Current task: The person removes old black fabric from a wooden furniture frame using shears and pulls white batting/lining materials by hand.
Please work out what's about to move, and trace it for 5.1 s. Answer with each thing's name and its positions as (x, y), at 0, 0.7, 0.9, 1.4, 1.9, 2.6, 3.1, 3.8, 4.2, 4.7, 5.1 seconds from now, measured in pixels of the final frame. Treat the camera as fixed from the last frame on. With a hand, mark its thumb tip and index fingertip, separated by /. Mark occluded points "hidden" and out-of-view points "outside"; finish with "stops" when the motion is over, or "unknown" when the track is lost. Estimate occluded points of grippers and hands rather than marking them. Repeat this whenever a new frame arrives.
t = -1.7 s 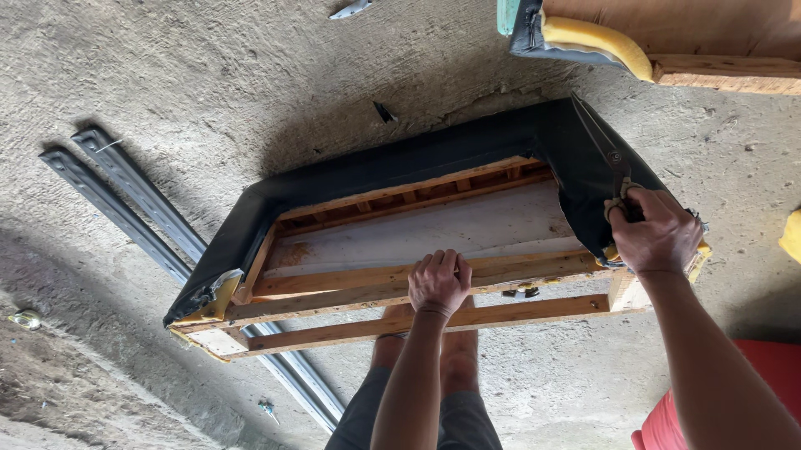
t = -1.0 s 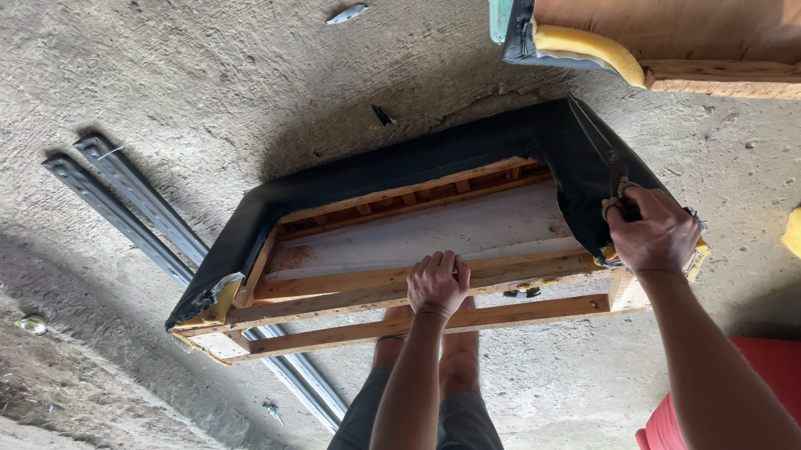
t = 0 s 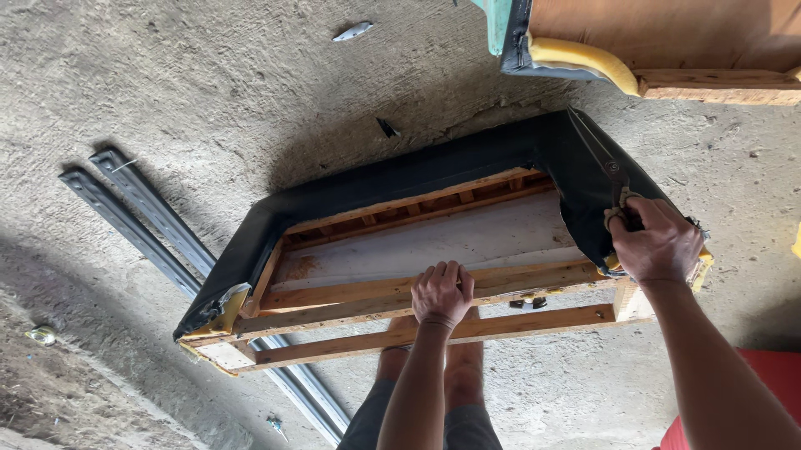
large metal shears: (611, 169) (616, 171) (617, 170) (623, 172) (626, 176) outside (751, 272) (602, 332) (572, 323) (553, 319) (545, 308)
black upholstery fabric with white backing: (582, 215) (582, 215) (582, 215) (582, 215) (582, 215) (582, 215) (602, 205) (601, 207) (613, 215) (606, 218) (602, 218)
left hand: (460, 267)/(456, 277) (461, 269)/(457, 281) (461, 268)/(457, 281) (466, 267)/(460, 278) (470, 266)/(464, 277) (567, 245)/(579, 218) (595, 242)/(609, 234) (596, 246)/(608, 241) (607, 255)/(618, 250) (593, 257)/(605, 251) (582, 258)/(594, 252)
right hand: (622, 208)/(627, 212) (631, 218)/(638, 220) (627, 212)/(636, 217) (634, 214)/(638, 217) (635, 217)/(641, 215) (735, 310)/(738, 314) (694, 257)/(695, 280) (597, 371)/(591, 358) (570, 370)/(563, 361) (550, 361)/(545, 351) (540, 345)/(538, 340)

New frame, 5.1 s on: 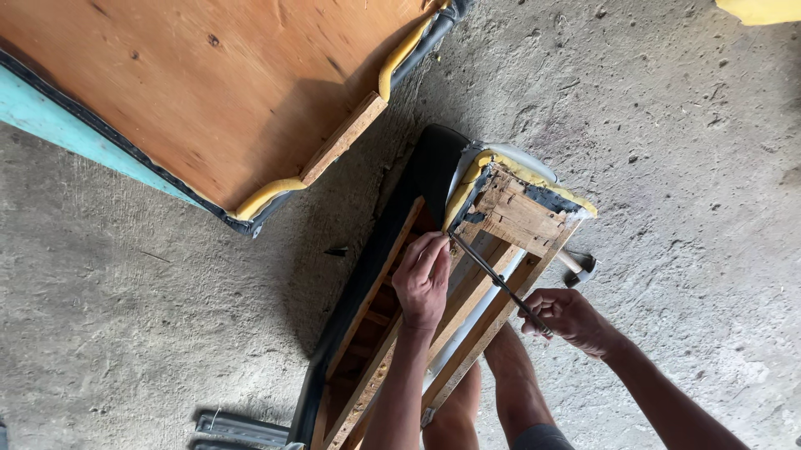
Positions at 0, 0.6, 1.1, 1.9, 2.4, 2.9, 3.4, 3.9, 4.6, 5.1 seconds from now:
large metal shears: (504, 286) (497, 283) (532, 306) (560, 193) (528, 107) (518, 100) (513, 103) (516, 101) (518, 102) (512, 92)
black upholstery fabric with white backing: (446, 199) (445, 198) (432, 176) (422, 161) stops
left hand: (446, 245)/(446, 235) (440, 246)/(444, 238) (392, 172)/(398, 172) (460, 185)/(465, 161) (464, 181)/(460, 173) (455, 191)/(446, 189) (456, 195)/(448, 197) (457, 202)/(445, 196) (439, 194)/(446, 206) (443, 250)/(443, 261)
right hand: (525, 322)/(523, 318) (520, 323)/(519, 317) (552, 357)/(549, 340) (535, 243)/(556, 230) (494, 145)/(518, 150) (489, 142)/(512, 145) (486, 141)/(511, 147) (487, 140)/(512, 147) (489, 145)/(513, 145) (480, 144)/(504, 148)

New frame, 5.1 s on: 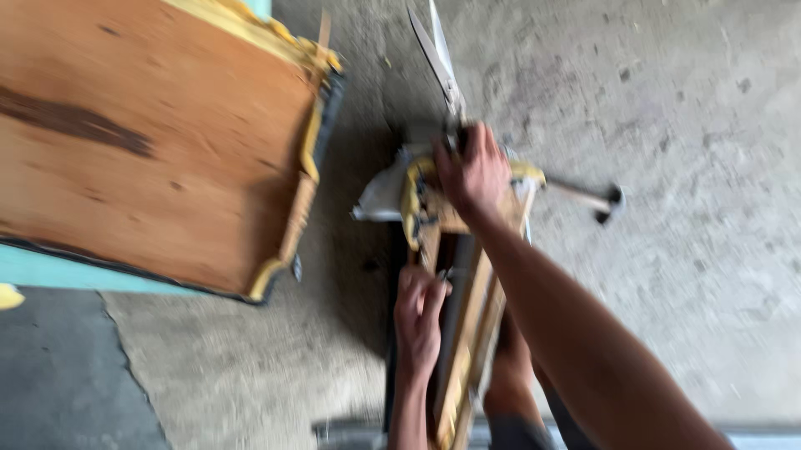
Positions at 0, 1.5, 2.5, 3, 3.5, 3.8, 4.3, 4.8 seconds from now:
large metal shears: (453, 100) (455, 120) (454, 117) (454, 121) (449, 117) stops
left hand: (429, 278)/(432, 287) (422, 232)/(419, 227) (396, 245)/(393, 239) (414, 238)/(416, 227) (422, 345)/(414, 348) (329, 331)/(326, 314) (421, 248)/(410, 242) (428, 205)/(414, 190)

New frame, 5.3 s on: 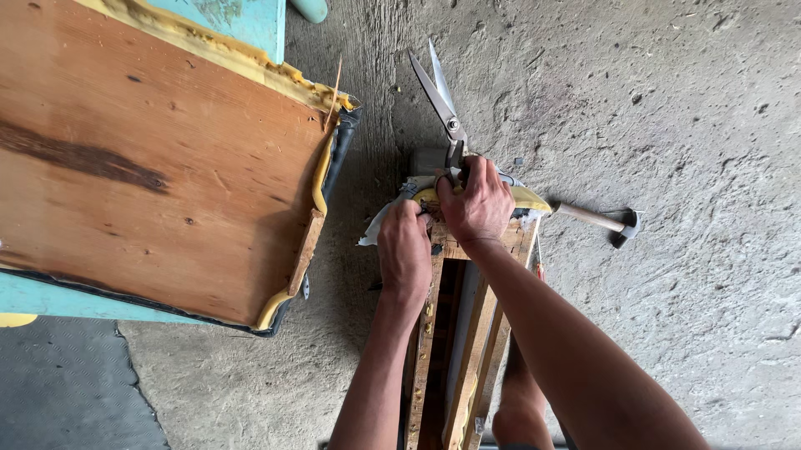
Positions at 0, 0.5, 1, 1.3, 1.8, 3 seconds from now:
left hand: (423, 214)/(417, 209) (429, 226)/(418, 217) (424, 226)/(418, 219) (419, 234)/(418, 235) (426, 231)/(418, 246) (426, 216)/(422, 216)

